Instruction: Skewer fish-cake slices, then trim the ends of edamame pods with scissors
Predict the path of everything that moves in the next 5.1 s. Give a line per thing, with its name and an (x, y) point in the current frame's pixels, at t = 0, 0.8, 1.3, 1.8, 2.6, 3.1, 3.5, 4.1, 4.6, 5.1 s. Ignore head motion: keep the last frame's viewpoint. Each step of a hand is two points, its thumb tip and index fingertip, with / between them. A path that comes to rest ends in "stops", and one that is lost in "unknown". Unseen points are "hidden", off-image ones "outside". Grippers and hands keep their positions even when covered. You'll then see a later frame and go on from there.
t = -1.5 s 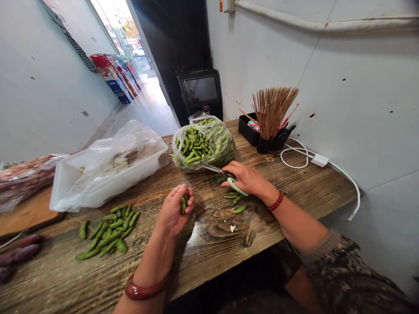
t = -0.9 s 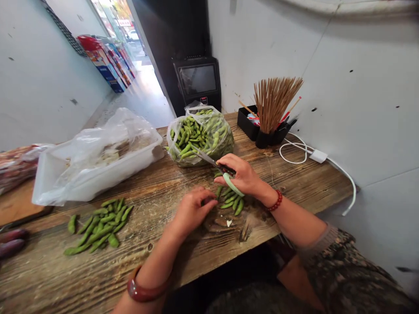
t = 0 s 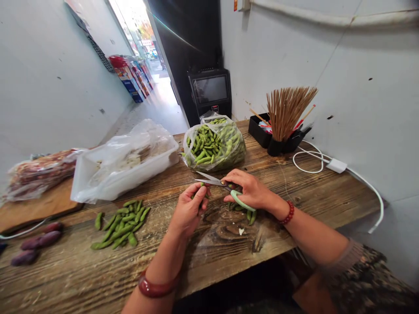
scissors with pale green handles: (226, 186) (224, 192) (224, 191) (225, 188) (223, 190) (228, 180) (228, 181) (230, 175) (253, 163) (253, 158)
few green edamame pods: (201, 204) (198, 197) (197, 196) (193, 202) (196, 203) (183, 202) (126, 213) hidden hidden hidden
left hand: (209, 188)/(210, 189) (212, 191)/(213, 193) (210, 191)/(211, 192) (202, 187)/(199, 187) (207, 188)/(203, 191) (190, 186)/(185, 186) (139, 207)/(142, 205) (136, 214)/(136, 214) (207, 145)/(209, 138) (233, 142)/(231, 123)
right hand: (225, 200)/(222, 184) (223, 210)/(218, 190) (224, 206)/(220, 190) (223, 206)/(220, 185) (222, 206)/(219, 188) (226, 194)/(224, 179) (226, 194)/(224, 179) (227, 188)/(226, 173) (241, 162)/(242, 151) (242, 160)/(242, 151)

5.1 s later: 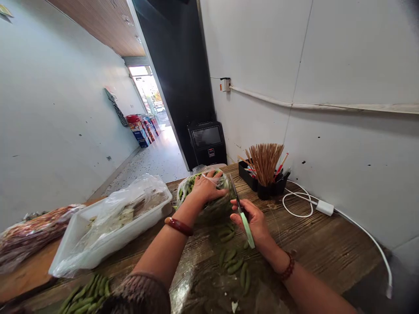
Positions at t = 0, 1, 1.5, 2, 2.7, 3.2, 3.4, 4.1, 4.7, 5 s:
scissors with pale green handles: (240, 211) (238, 214) (239, 212) (242, 212) (231, 226) (230, 227) (232, 224) (233, 221) (233, 222) (231, 225)
large handful of edamame pods: hidden hidden (211, 192) (208, 216) (215, 243) stops
left hand: (224, 191)/(222, 173) (220, 195)/(219, 178) (213, 191)/(216, 180) (208, 221)/(211, 204) (198, 215)/(203, 206) (203, 209)/(206, 194) (203, 207)/(207, 191) (207, 236)/(217, 228) (208, 270)/(206, 242) (213, 259)/(218, 242)
right hand: (230, 214)/(230, 203) (229, 218)/(229, 206) (230, 216)/(229, 205) (232, 215)/(231, 203) (221, 232)/(220, 218) (220, 234)/(219, 219) (221, 232)/(220, 217) (222, 229)/(222, 214) (222, 229)/(223, 215) (220, 234)/(220, 218)

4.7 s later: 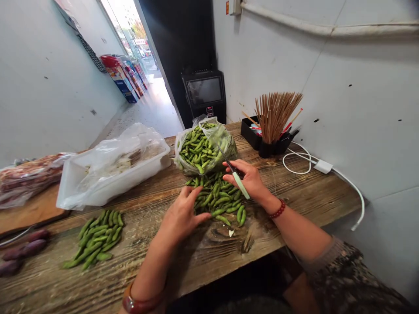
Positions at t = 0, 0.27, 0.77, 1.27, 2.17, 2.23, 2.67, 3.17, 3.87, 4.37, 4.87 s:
scissors with pale green handles: (233, 172) (231, 174) (226, 186) (198, 196) (203, 191) (203, 189) (202, 194) (201, 197) (201, 190) (200, 195) (200, 195)
small bunch of edamame pods: hidden hidden hidden (187, 188) (178, 189) (177, 189) (175, 197) (174, 199) (172, 191) (174, 199) (171, 200)
left hand: (206, 210)/(205, 189) (211, 202)/(216, 189) (179, 192)/(183, 192) (195, 201)/(199, 199) (182, 193)/(187, 189) (182, 193)/(186, 189) (189, 196)/(189, 193) (187, 199)/(188, 197) (173, 194)/(169, 192) (181, 196)/(182, 192) (178, 196)/(177, 192)
right hand: (222, 178)/(223, 166) (220, 181)/(219, 169) (215, 193)/(214, 178) (187, 207)/(184, 197) (200, 210)/(196, 190) (200, 209)/(197, 189) (201, 214)/(195, 192) (199, 218)/(195, 195) (200, 209)/(196, 189) (200, 213)/(193, 192) (200, 214)/(194, 193)

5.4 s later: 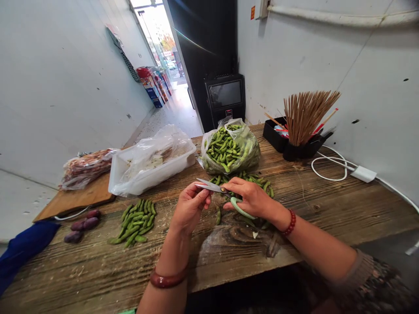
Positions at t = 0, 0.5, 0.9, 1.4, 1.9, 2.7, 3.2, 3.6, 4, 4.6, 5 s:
scissors with pale green handles: (226, 192) (228, 185) (229, 186) (228, 187) (226, 190) (227, 188) (226, 188) (225, 190) (226, 190) (238, 175) (234, 178)
single green edamame pod: (218, 215) (218, 215) (222, 208) (206, 187) hidden hidden hidden hidden hidden hidden hidden
left hand: (210, 191)/(209, 189) (210, 199)/(212, 197) (220, 216)/(217, 214) (208, 190)/(207, 188) (212, 191)/(214, 191) (206, 187)/(206, 187) (206, 189)/(203, 185) (209, 190)/(209, 187) (210, 190)/(210, 190) (218, 191)/(217, 190) (214, 197)/(218, 194)
right hand: (224, 209)/(220, 191) (226, 199)/(224, 183) (226, 199)/(224, 183) (225, 204)/(222, 185) (225, 210)/(220, 189) (224, 205)/(221, 188) (224, 208)/(220, 187) (225, 210)/(219, 189) (225, 209)/(220, 191) (230, 184)/(231, 170) (228, 189)/(228, 174)

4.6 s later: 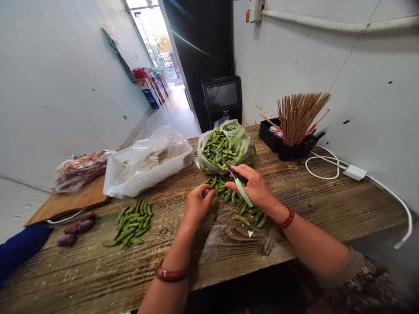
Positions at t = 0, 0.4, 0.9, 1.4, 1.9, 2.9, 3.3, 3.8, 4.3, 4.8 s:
scissors with pale green handles: (233, 174) (229, 178) (224, 185) (222, 190) (223, 190) (221, 188) (222, 190) (229, 180) (228, 181) (224, 185)
left hand: (214, 191)/(213, 190) (210, 198)/(214, 194) (206, 188)/(203, 182) (207, 189)/(206, 190) (207, 190)/(206, 189) (201, 186)/(196, 185) (201, 187)/(197, 185) (202, 187)/(201, 188) (221, 204)/(222, 204) (204, 187)/(204, 183)
right hand: (225, 184)/(226, 170) (223, 189)/(223, 174) (221, 200)/(219, 183) (220, 209)/(216, 188) (221, 207)/(217, 189) (220, 209)/(217, 188) (220, 208)/(217, 189) (222, 193)/(222, 176) (222, 193)/(221, 177) (220, 203)/(218, 184)

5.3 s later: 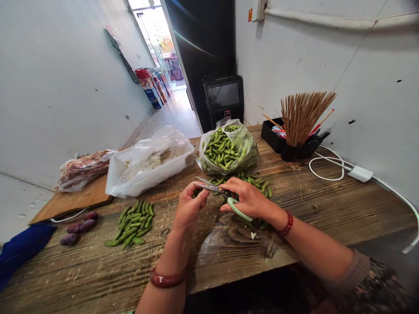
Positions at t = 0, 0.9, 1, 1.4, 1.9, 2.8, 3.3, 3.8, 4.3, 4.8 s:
scissors with pale green handles: (223, 191) (225, 188) (226, 186) (224, 189) (224, 190) (225, 189) (231, 180) (229, 182) stops
left hand: (211, 190)/(208, 188) (207, 187)/(202, 188) (204, 186)/(199, 187) (204, 186)/(202, 186) (204, 187)/(203, 186) (204, 187)/(203, 187) (207, 186)/(205, 188) (219, 195)/(221, 196) (218, 197)/(219, 193) (210, 188)/(205, 186)
right hand: (223, 211)/(218, 191) (222, 206)/(219, 189) (222, 202)/(220, 185) (222, 208)/(219, 188) (222, 209)/(219, 190) (223, 205)/(220, 190) (225, 193)/(224, 178) (225, 194)/(223, 179) (226, 192)/(224, 178) (224, 198)/(222, 181)

